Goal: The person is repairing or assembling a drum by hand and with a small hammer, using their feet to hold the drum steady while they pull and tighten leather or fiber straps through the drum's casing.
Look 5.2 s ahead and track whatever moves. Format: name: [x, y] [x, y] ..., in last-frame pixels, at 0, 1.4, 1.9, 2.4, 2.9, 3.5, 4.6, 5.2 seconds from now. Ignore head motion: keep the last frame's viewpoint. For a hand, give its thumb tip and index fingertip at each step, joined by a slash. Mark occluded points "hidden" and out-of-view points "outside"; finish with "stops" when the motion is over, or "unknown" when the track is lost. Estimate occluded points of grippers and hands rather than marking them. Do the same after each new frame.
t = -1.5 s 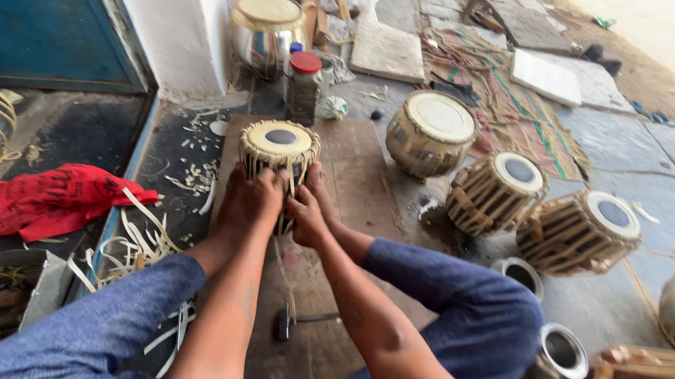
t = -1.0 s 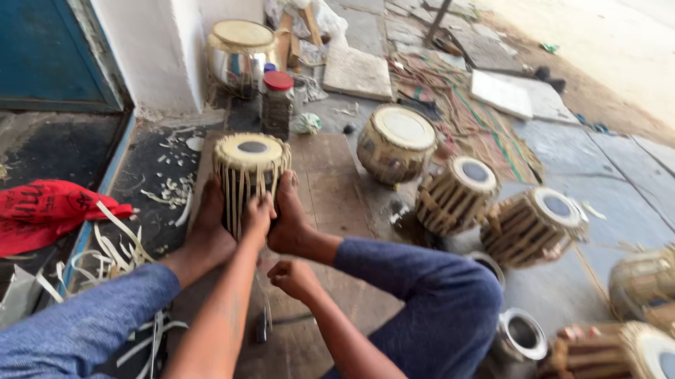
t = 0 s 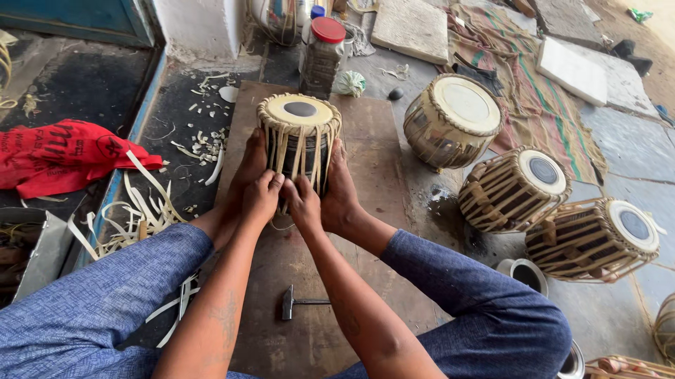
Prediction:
small tabla drum with dark shell and yellowish head: [298, 142] [298, 174] [292, 170] [296, 171] [293, 166] [293, 156] [296, 182] [300, 173]
pale leather lacing strap: [283, 195] [304, 199] [303, 192] [313, 192] [303, 187] [309, 186] [305, 215] [303, 200]
left hand: [281, 175]/[277, 180] [301, 203]/[291, 204] [307, 200]/[297, 206] [304, 188]/[292, 195] [294, 180]/[301, 195] [293, 182]/[300, 187] [309, 207]/[305, 206] [306, 212]/[297, 220]
right hand: [289, 175]/[291, 181] [307, 216]/[294, 225] [296, 223]/[299, 207] [300, 214]/[305, 211] [320, 201]/[319, 196] [312, 213]/[305, 227] [298, 228]/[289, 242] [312, 197]/[316, 195]

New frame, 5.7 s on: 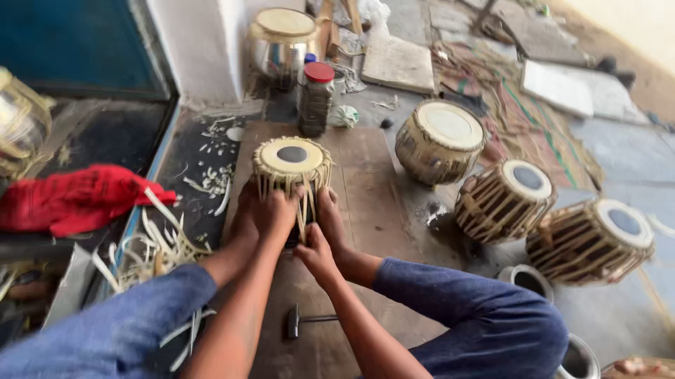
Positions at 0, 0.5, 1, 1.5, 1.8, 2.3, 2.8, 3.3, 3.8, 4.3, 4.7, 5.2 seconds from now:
small tabla drum with dark shell and yellowish head: [292, 181] [285, 166] [280, 175] [284, 174] [295, 201] [289, 190] [282, 195] [283, 170] [289, 156] [288, 162] [295, 192] [283, 194]
pale leather lacing strap: [302, 221] [284, 185] [302, 206] [296, 214] [307, 242] [296, 217] [283, 225] [293, 194] [304, 186] [303, 202] [310, 222] [298, 227]
left hand: [297, 181]/[283, 197] [293, 192]/[297, 205] [293, 196]/[300, 203] [294, 185]/[295, 191] [301, 196]/[293, 194] [299, 224]/[296, 234] [289, 232]/[288, 241] [297, 184]/[305, 194] [296, 185]/[302, 198] [298, 180]/[302, 195] [298, 193]/[298, 198] [310, 236]/[298, 248]
right hand: [291, 244]/[296, 231] [304, 203]/[307, 200] [307, 228]/[305, 238] [297, 232]/[293, 243] [308, 223]/[303, 243] [312, 222]/[317, 199] [295, 220]/[302, 213] [307, 233]/[304, 223] [304, 205]/[297, 217] [314, 222]/[302, 245] [315, 232]/[308, 255] [297, 256]/[296, 238]

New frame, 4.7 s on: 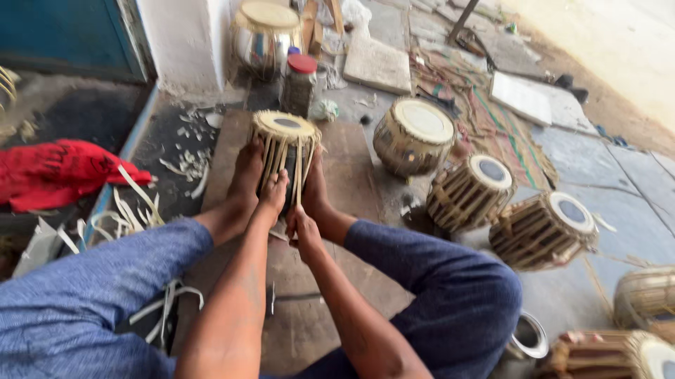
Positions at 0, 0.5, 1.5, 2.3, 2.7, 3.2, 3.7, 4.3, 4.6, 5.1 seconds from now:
small tabla drum with dark shell and yellowish head: [285, 155] [276, 151] [267, 115] [269, 114] [269, 114] [269, 114] [269, 114] [267, 138] [279, 136] [282, 141]
pale leather lacing strap: [298, 184] [289, 182] [284, 163] [284, 155] [284, 155] [284, 155] [284, 155] [284, 183] [281, 172] [300, 179]
left hand: [283, 163]/[282, 170] [297, 201]/[284, 212] [277, 146]/[266, 150] [283, 166]/[275, 171] [273, 175]/[266, 176] [274, 171]/[267, 169] [271, 173]/[263, 168] [301, 219]/[295, 216] [288, 207]/[289, 211] [284, 180]/[291, 182]
right hand: [299, 201]/[292, 222] [282, 221]/[282, 205] [282, 214]/[287, 207] [303, 134]/[265, 135] [312, 138]/[271, 134] [310, 142]/[273, 140] [312, 138]/[276, 138] [298, 172]/[297, 169] [294, 190]/[291, 193] [309, 211]/[302, 229]

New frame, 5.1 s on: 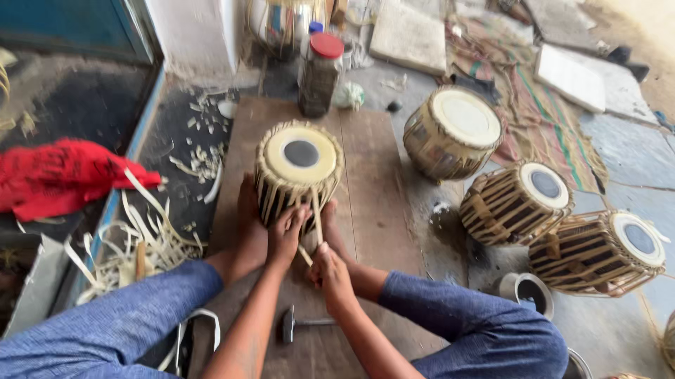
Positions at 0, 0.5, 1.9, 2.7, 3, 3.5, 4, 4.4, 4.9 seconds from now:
small tabla drum with dark shell and yellowish head: [298, 177] [281, 185] [299, 223] [296, 182] [306, 170] [304, 190] [304, 165] [297, 166] [308, 175]
pale leather lacing strap: [317, 223] [300, 214] [304, 264] [308, 218] [321, 207] [316, 216] [298, 195] [309, 201] [320, 226]
left hand: [297, 203]/[305, 202] [282, 184]/[289, 193] [310, 255]/[296, 265] [299, 186]/[285, 190] [317, 186]/[291, 192] [299, 194]/[304, 200] [291, 203]/[297, 216] [293, 205]/[295, 218] [301, 186]/[308, 197]
right hand: [324, 239]/[316, 258] [309, 221]/[296, 235] [310, 232]/[312, 212] [296, 231]/[301, 221] [301, 241]/[307, 228] [284, 257]/[289, 239] [306, 191]/[311, 184] [312, 221]/[308, 235] [315, 248]/[299, 262]

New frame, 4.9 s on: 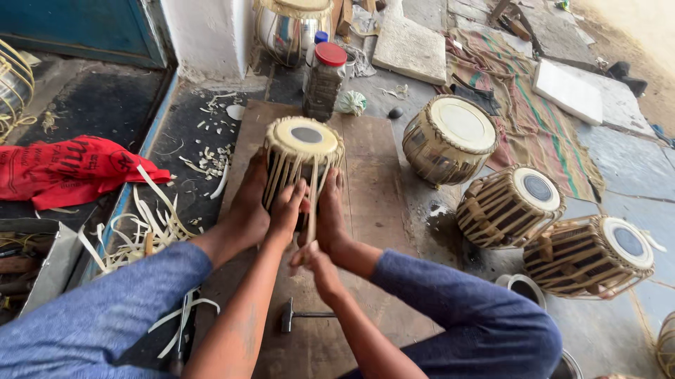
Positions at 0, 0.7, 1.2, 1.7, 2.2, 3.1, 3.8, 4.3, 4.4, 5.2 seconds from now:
small tabla drum with dark shell and yellowish head: [302, 163] [300, 159] [301, 188] [297, 188] [301, 187] [300, 176] [294, 161] [295, 158] [294, 164] [297, 175]
pale leather lacing strap: [312, 211] [307, 203] [308, 225] [311, 233] [310, 221] [303, 204] [291, 188] [297, 189] [299, 190] [314, 206]
left hand: [300, 181]/[306, 192] [308, 176]/[300, 186] [314, 248]/[305, 261] [321, 261]/[309, 270] [314, 243]/[306, 258] [303, 230]/[295, 238] [295, 184]/[304, 192] [305, 198]/[311, 208] [300, 197]/[306, 209] [299, 194]/[302, 206]
right hand: [313, 240]/[297, 254] [305, 235]/[301, 257] [312, 240]/[314, 216] [310, 211]/[319, 208] [333, 200]/[316, 207] [297, 194]/[298, 191] [306, 207]/[314, 185] [302, 198]/[294, 175] [309, 186]/[315, 166] [318, 221]/[308, 236]

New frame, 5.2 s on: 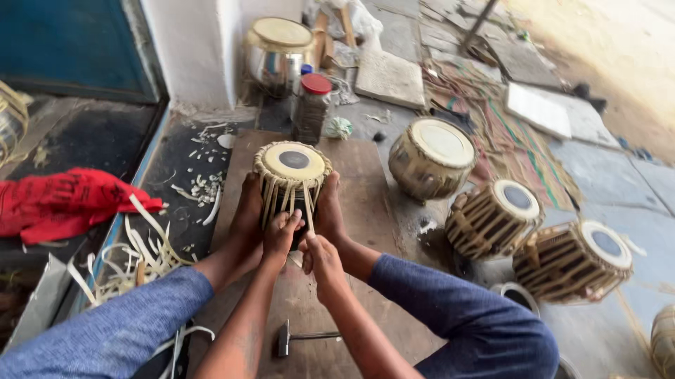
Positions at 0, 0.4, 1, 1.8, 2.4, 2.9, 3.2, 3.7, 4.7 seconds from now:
small tabla drum with dark shell and yellowish head: [292, 184] [286, 167] [291, 175] [294, 176] [286, 166] [285, 163] [287, 160] [284, 157] [312, 165]
pale leather lacing strap: [309, 214] [292, 218] [305, 219] [300, 215] [308, 186] [301, 185] [312, 182] [309, 178] [331, 151]
left hand: [294, 203]/[297, 215] [288, 187]/[292, 192] [296, 184]/[296, 190] [289, 227]/[302, 227] [299, 146]/[294, 146] [296, 146]/[293, 146] [300, 137]/[295, 136] [303, 137]/[300, 133] [317, 111]/[309, 112]
right hand: [313, 228]/[304, 243] [296, 253]/[288, 276] [307, 242]/[303, 269] [312, 187]/[317, 183] [289, 193]/[291, 171] [297, 167]/[299, 173] [297, 161]/[297, 161] [298, 158]/[304, 138] [324, 123]/[309, 138]

